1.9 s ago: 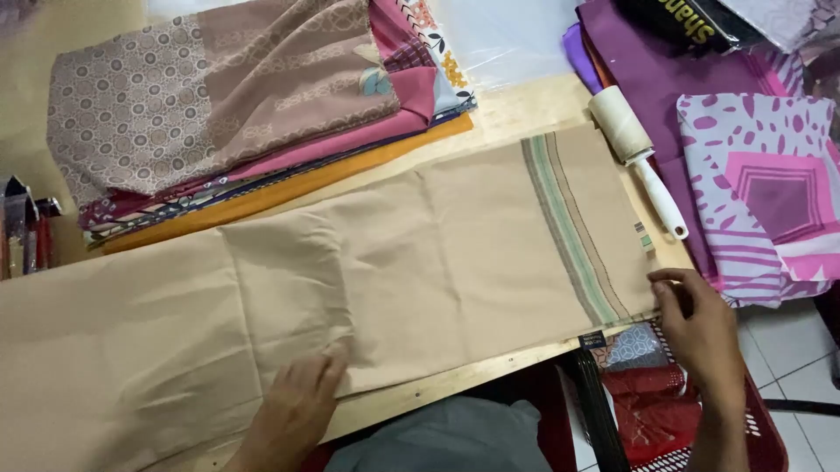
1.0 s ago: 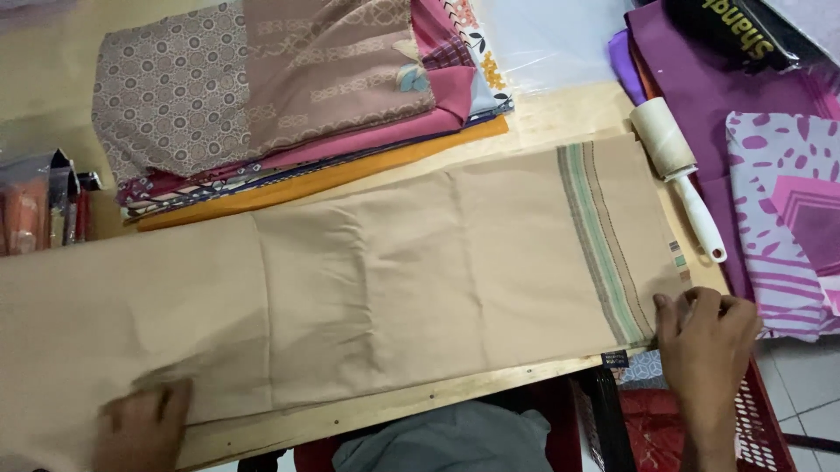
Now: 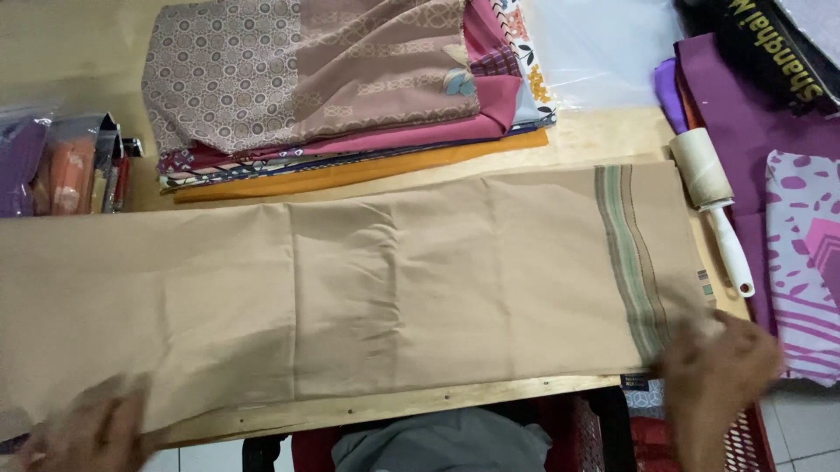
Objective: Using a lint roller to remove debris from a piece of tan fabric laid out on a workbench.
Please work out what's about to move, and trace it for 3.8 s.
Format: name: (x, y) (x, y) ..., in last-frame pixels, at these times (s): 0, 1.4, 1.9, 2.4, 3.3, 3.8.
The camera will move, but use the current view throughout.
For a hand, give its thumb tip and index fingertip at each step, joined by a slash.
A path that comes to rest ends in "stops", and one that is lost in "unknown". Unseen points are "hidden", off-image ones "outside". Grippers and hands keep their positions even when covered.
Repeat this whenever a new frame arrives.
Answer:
left hand: (170, 420)/(138, 380) (195, 397)/(197, 387) (235, 389)/(244, 359) (216, 400)/(216, 407) (165, 414)/(164, 406) (82, 424)/(111, 388)
right hand: (686, 317)/(729, 320) (337, 417)/(340, 360) (341, 346)/(328, 328) (445, 358)/(425, 324) (457, 344)/(433, 315) (466, 356)/(440, 323)

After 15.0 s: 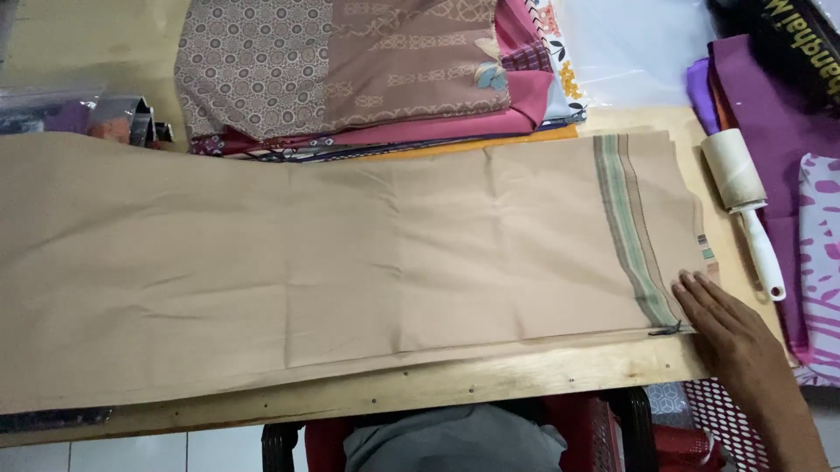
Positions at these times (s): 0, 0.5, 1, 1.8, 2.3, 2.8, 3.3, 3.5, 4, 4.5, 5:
tan fabric with green stripes: (335, 262) (328, 296) (334, 294) (345, 296) (345, 295) (344, 298) (344, 297) (351, 289) (360, 283) (380, 274) (370, 292)
right hand: (704, 330)/(675, 287) (699, 367)/(675, 321) (692, 365)/(693, 296) (603, 196)/(625, 159) (586, 246)/(602, 203) (661, 256)/(703, 239) (657, 271)/(700, 289) (665, 271)/(697, 293) (704, 271)/(733, 266) (719, 242)/(743, 217) (620, 206)/(639, 162)

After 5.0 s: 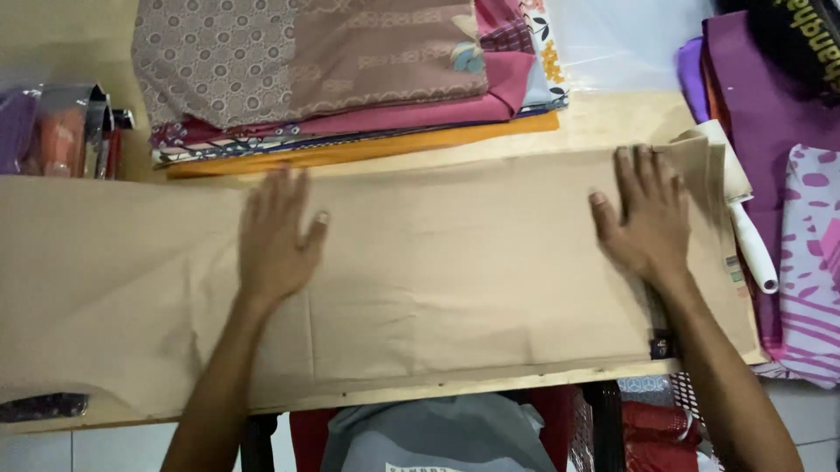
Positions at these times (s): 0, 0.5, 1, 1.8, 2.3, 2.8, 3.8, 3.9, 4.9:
tan fabric with green stripes: (341, 282) (341, 282) (341, 282) (336, 283) (334, 284) (336, 286) (333, 293) (334, 295) (325, 299)
left hand: (328, 214)/(305, 169) (429, 356)/(432, 290) (355, 381)/(360, 329) (369, 370)/(369, 357) (340, 367)/(354, 357) (249, 370)/(288, 340) (250, 393)/(277, 371) (250, 395)/(277, 371) (416, 344)/(423, 286)
right hand: (594, 194)/(618, 147) (489, 314)/(500, 254) (590, 310)/(613, 263) (490, 361)/(480, 340) (541, 365)/(522, 321) (718, 364)/(709, 308) (729, 367)/(748, 319) (730, 368)/(750, 321) (500, 305)/(498, 252)

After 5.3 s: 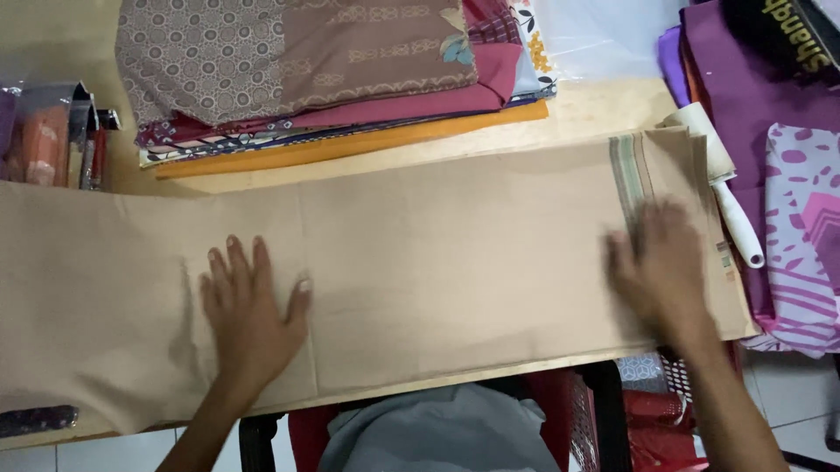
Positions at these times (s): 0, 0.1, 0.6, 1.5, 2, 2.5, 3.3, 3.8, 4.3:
tan fabric with green stripes: (341, 285) (341, 285) (341, 285) (341, 285) (363, 284) (383, 274) (374, 276) (377, 270) (365, 281)
white-handled lint roller: (718, 178) (718, 178) (718, 178) (809, 104) (756, 136) outside outside outside outside
left hand: (311, 286)/(265, 240) (361, 271)/(321, 223) (311, 230)/(271, 186) (537, 184)/(526, 144) (665, 147)/(654, 143) (672, 145)/(659, 144) (691, 140)/(677, 125) (698, 135)/(682, 125) (690, 149)/(700, 126)
right hand: (605, 234)/(622, 203) (530, 246)/(538, 202) (610, 172)/(628, 131) (793, 130)/(822, 128) (742, 160)/(781, 139) outside outside unknown

